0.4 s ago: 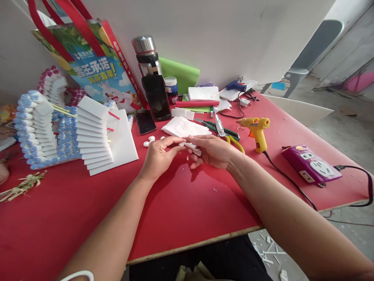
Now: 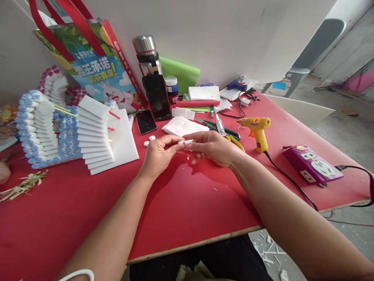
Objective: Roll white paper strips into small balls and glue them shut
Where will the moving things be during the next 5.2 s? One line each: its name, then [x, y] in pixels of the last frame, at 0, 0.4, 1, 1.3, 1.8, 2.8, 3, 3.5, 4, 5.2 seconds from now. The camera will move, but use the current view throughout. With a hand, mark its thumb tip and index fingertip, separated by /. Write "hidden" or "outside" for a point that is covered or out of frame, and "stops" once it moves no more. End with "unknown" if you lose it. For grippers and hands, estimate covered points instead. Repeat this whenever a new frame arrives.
left hand: [187, 145]/[185, 141] [189, 143]/[186, 141] [191, 148]/[184, 145] [190, 147]/[187, 143] [192, 152]/[182, 152] [188, 144]/[186, 144] [188, 143]/[186, 142] [187, 143]/[187, 145] [188, 144]/[188, 145] [189, 143]/[187, 142]
right hand: [185, 145]/[184, 145] [191, 143]/[192, 148] [190, 146]/[188, 151] [190, 145]/[190, 150] [189, 148]/[186, 152] [188, 143]/[188, 148] [187, 144]/[188, 139] [189, 146]/[186, 141] [191, 143]/[190, 140] [189, 144]/[189, 149]

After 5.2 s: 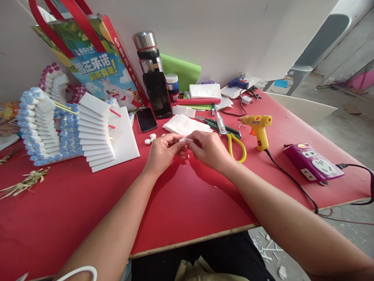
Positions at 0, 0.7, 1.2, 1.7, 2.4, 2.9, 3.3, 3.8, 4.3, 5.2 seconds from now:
left hand: [190, 141]/[188, 140] [190, 143]/[187, 143] [188, 141]/[187, 138] [188, 143]/[185, 144] [189, 143]/[188, 140] [186, 139]/[190, 135] [188, 140]/[191, 136] [188, 137]/[189, 135] [190, 138]/[190, 138] [189, 137]/[192, 133]
right hand: [190, 141]/[190, 147] [192, 143]/[188, 148] [191, 144]/[186, 150] [189, 142]/[190, 152] [183, 140]/[185, 144] [185, 137]/[186, 140] [186, 138]/[187, 143] [191, 132]/[192, 137] [191, 137]/[192, 140] [190, 137]/[192, 141]

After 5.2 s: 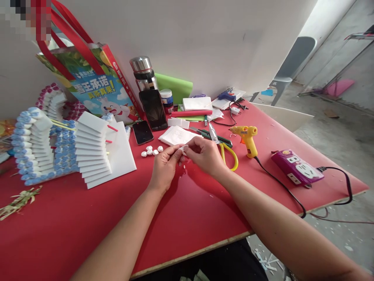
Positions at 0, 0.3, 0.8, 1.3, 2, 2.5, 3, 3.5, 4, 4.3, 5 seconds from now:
yellow hot glue gun: [245, 135] [245, 135] [245, 135] [245, 135] [245, 135] [245, 135] [246, 136] [216, 144] [207, 151] stops
left hand: [184, 150]/[187, 145] [185, 150]/[185, 148] [185, 150]/[183, 149] [183, 150]/[184, 149] [181, 150]/[181, 148] [180, 149]/[181, 147] [178, 148]/[179, 146] [176, 148]/[177, 146] [177, 148]/[177, 148] stops
right hand: [185, 149]/[187, 153] [186, 150]/[187, 155] [188, 147]/[183, 145] [184, 151]/[187, 151] [197, 135]/[214, 152] [243, 148]/[255, 153] [236, 147]/[234, 146] [206, 148]/[207, 158] [199, 159]/[205, 168] stops

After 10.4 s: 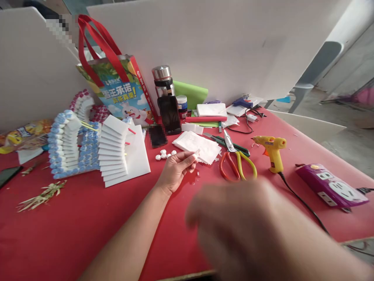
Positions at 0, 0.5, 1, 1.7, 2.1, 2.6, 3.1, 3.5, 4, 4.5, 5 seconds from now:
white rolled paper strip: [197, 154] [196, 155] [197, 155] [196, 156] [195, 155] [194, 155] [192, 153] [189, 153] [188, 154] [189, 155] [190, 156]
right hand: [199, 200]/[190, 207] [201, 149]/[197, 153] [200, 151]/[196, 153] [199, 153]/[196, 158] [200, 155]/[193, 158] [200, 157]/[191, 156] [200, 158]/[190, 158] [198, 160]/[187, 156] [201, 156]/[193, 157] stops

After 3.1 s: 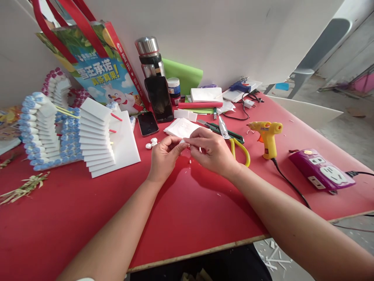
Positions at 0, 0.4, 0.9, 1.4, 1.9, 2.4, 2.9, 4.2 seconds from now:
right hand: [193, 146]/[182, 146] [191, 148]/[179, 144] [193, 144]/[185, 145] [194, 145]/[186, 146] [193, 146]/[185, 147] [195, 147]/[186, 149] [199, 132]/[203, 134] [189, 143]/[194, 144]

